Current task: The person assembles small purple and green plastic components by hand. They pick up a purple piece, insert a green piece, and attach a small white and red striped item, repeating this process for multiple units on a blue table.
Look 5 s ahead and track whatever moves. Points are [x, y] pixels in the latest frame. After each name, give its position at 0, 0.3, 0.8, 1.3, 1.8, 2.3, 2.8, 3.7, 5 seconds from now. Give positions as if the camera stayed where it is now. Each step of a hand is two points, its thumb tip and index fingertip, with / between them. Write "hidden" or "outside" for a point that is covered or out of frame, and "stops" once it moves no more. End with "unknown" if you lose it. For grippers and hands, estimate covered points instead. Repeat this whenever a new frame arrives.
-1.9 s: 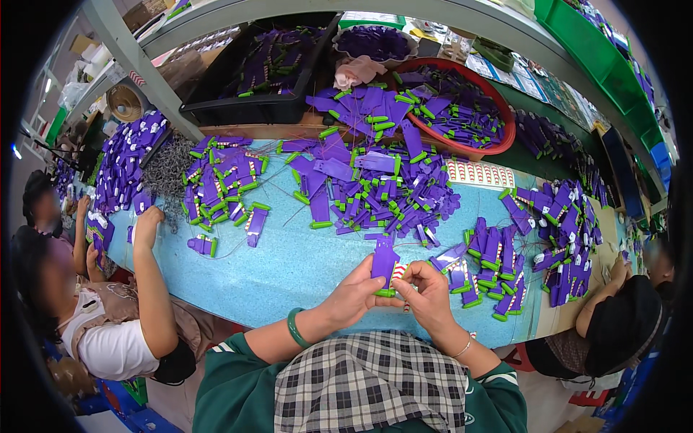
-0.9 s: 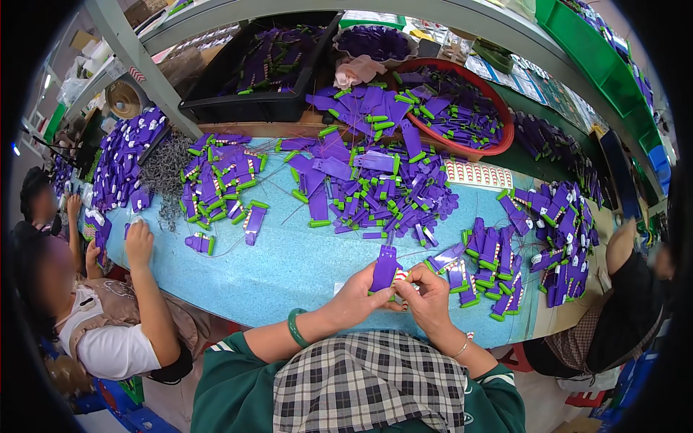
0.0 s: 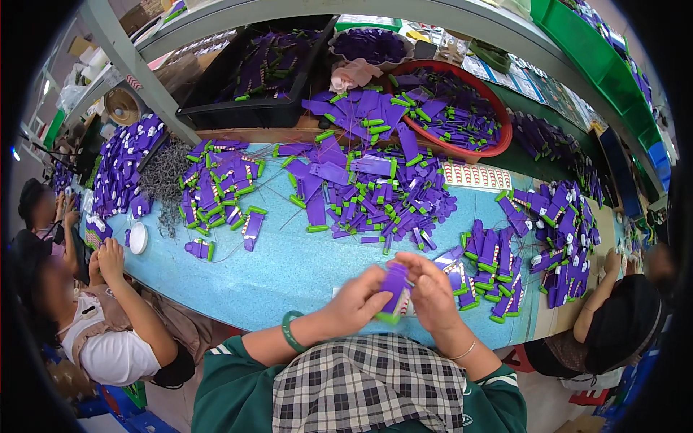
purple plastic piece with green end: [394, 292] [384, 293] [393, 312] [413, 278] [404, 274] [403, 281] [403, 312] [378, 279] [383, 278]
red and white striped sticker: [405, 299] [394, 293] [394, 291] [407, 284] [419, 278] [415, 285] [408, 307] [390, 281] hidden
left hand: [390, 292]/[388, 294] [375, 297]/[377, 297] [377, 309]/[382, 312] [393, 281]/[393, 272] [376, 266]/[382, 258] [377, 273]/[385, 268] [378, 306]/[383, 301] [391, 291]/[393, 284] [386, 288]/[385, 280]
right hand: [415, 275]/[398, 266] [397, 281]/[392, 279] [390, 296]/[387, 313] [412, 297]/[414, 287] [413, 289]/[414, 266] [408, 296]/[409, 273] [416, 315]/[400, 300] [387, 298]/[392, 271] [390, 282]/[395, 278]

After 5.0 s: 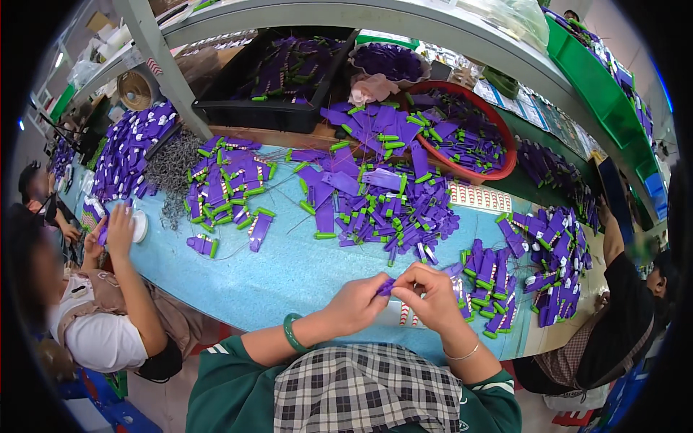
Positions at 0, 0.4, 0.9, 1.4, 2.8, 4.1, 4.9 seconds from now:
purple plastic piece with green end: [386, 288] [386, 296] [400, 312] [445, 274] stops
purple plastic piece with green end: [325, 215] [325, 215] [325, 215] [326, 216] [374, 296] [383, 287] [391, 316]
red and white striped sticker: hidden hidden hidden hidden [390, 299] [396, 294] [382, 317]
white sticker backing strip: [390, 313] [390, 313] [390, 313] [373, 311] [384, 316] stops
left hand: [388, 298]/[387, 290] [393, 304]/[386, 296] [395, 298]/[382, 292] [332, 227]/[319, 210] [387, 306]/[385, 307] [392, 305]/[397, 290] [398, 303]/[393, 336]
right hand: [394, 292]/[398, 288] [396, 292]/[405, 292] [418, 290]/[423, 291] [402, 316]/[406, 306] [404, 297]/[412, 284] [393, 301]/[400, 303] [398, 300]/[383, 298]

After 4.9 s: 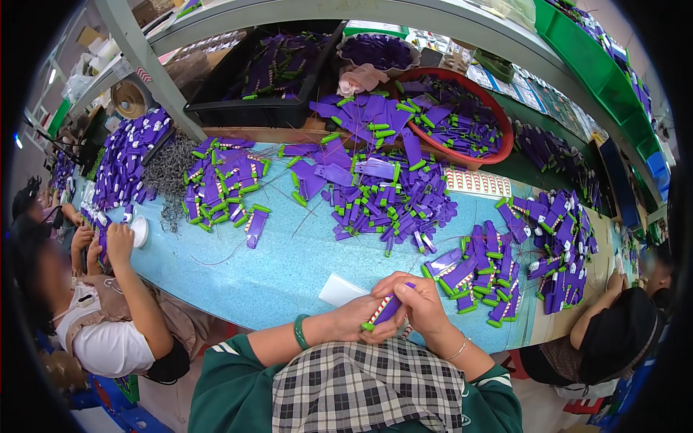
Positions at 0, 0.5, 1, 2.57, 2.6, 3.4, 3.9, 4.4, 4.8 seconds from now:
purple plastic piece with green end: [388, 307] [386, 300] [393, 312] [406, 277] [406, 278] [374, 295] [363, 267] [364, 262] [384, 283]
red and white striped sticker: [380, 309] [395, 299] [404, 299] [418, 279] [417, 280] [384, 296] [372, 269] [375, 265] hidden
small purple plastic insert: hidden hidden hidden hidden hidden hidden hidden [453, 222] [395, 273]
left hand: [396, 294]/[392, 328] [377, 303]/[377, 305] [379, 311]/[383, 309] [384, 273]/[384, 258] [383, 273]/[384, 259] [382, 304]/[383, 300] [368, 275]/[368, 270] [376, 270]/[377, 259] [390, 291]/[394, 285]
right hand: [395, 291]/[380, 289] [394, 284]/[395, 289] [393, 307]/[390, 326] [413, 290]/[413, 271] [414, 291]/[412, 273] [411, 302]/[413, 292] [446, 231]/[450, 230] [458, 224]/[454, 219] [399, 276]/[402, 271]

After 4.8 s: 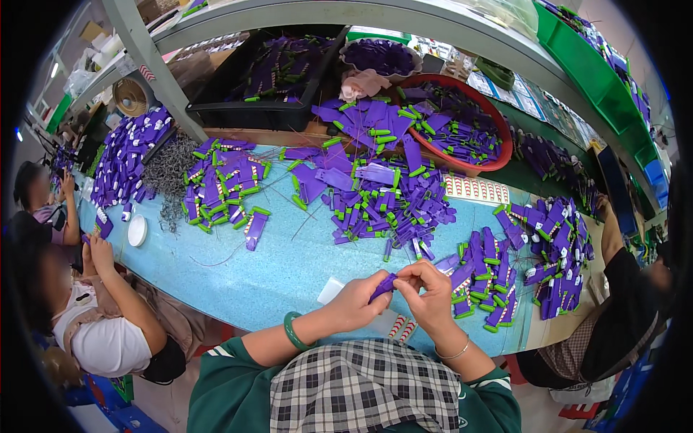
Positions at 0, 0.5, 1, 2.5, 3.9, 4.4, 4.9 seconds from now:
purple plastic piece with green end: [382, 288] [386, 297] [441, 268] stops
purple plastic piece with green end: [378, 174] [378, 174] [383, 174] [365, 281] [376, 284] [387, 307] [383, 295]
red and white striped sticker: [407, 331] [407, 331] [407, 331] [387, 285] [392, 291] [376, 309] [390, 300]
small purple plastic insert: [393, 278] [391, 294] hidden hidden hidden hidden hidden
left hand: [388, 296]/[392, 290] [397, 304]/[394, 306] [377, 181]/[378, 173] [380, 292]/[382, 291] [385, 300]/[393, 285] [396, 297]/[381, 331] [372, 302]/[372, 303]
right hand: [397, 281]/[401, 276] [393, 290]/[399, 290] [429, 303]/[435, 292] [386, 295]/[390, 286] [387, 294]/[398, 290] [385, 296]/[377, 298] [393, 285]/[390, 288]

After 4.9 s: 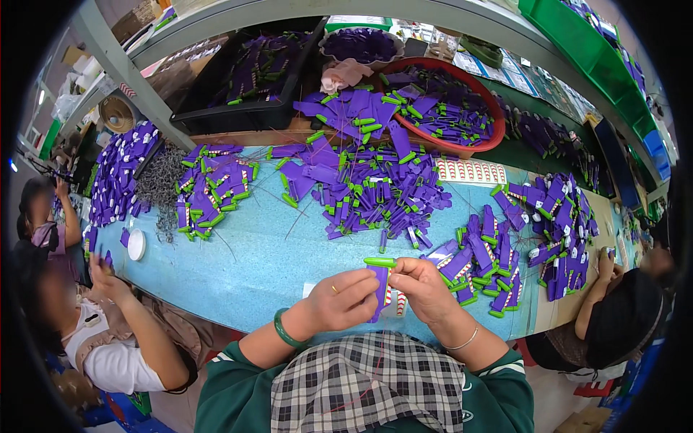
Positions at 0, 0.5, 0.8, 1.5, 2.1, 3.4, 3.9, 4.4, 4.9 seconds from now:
purple plastic piece with green end: [378, 289] [388, 307] [391, 301] [406, 266] [390, 267] [359, 297] [320, 251] [365, 264] [384, 287]
red and white striped sticker: [389, 292] [390, 287] hidden hidden [406, 276] hidden [331, 254] hidden hidden
small purple plastic insert: hidden hidden hidden hidden hidden hidden [439, 197] [401, 268] [392, 281]
left hand: [370, 296]/[369, 298] [372, 311]/[375, 313] [376, 302]/[379, 302] [381, 264]/[385, 251] [374, 269]/[372, 255] [365, 303]/[364, 298] [325, 246]/[327, 238] [366, 269]/[372, 268] [391, 295]/[387, 289]
right hand: [390, 277]/[388, 281] [382, 291]/[381, 308] [409, 316]/[404, 325] [411, 280]/[409, 258] [401, 285]/[401, 265] [383, 306]/[384, 291] [446, 211]/[446, 208] [409, 268]/[407, 260] [395, 284]/[402, 279]

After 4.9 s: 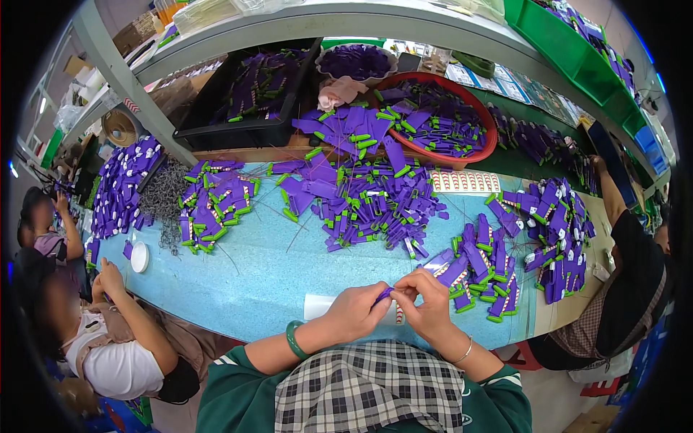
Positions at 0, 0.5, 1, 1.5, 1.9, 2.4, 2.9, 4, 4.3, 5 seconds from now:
purple plastic piece with green end: [382, 297] [404, 292] [437, 264] stops
purple plastic piece with green end: [395, 156] [395, 156] [395, 150] [369, 242] [359, 291] [356, 278] [367, 275] [372, 284] [373, 302] [378, 294]
red and white striped sticker: [400, 314] [400, 314] [400, 314] [390, 318] [386, 311] [386, 282] [388, 280] [391, 288] [377, 302] [387, 299]
left hand: [389, 303]/[385, 299] [413, 297]/[411, 305] [384, 172]/[396, 158] [363, 252]/[367, 227] [366, 297]/[370, 294] [377, 290]/[377, 291] [374, 285]/[382, 267] [387, 302]/[391, 288] [380, 282]/[387, 310] [375, 304]/[371, 304]
right hand: [393, 292]/[399, 288] [411, 286]/[416, 285] [463, 268]/[470, 250] [389, 313]/[391, 308] [391, 307]/[394, 301] [401, 284]/[408, 262] [385, 289]/[391, 288] [391, 296]/[400, 294] [370, 307]/[376, 280] [389, 286]/[385, 285]

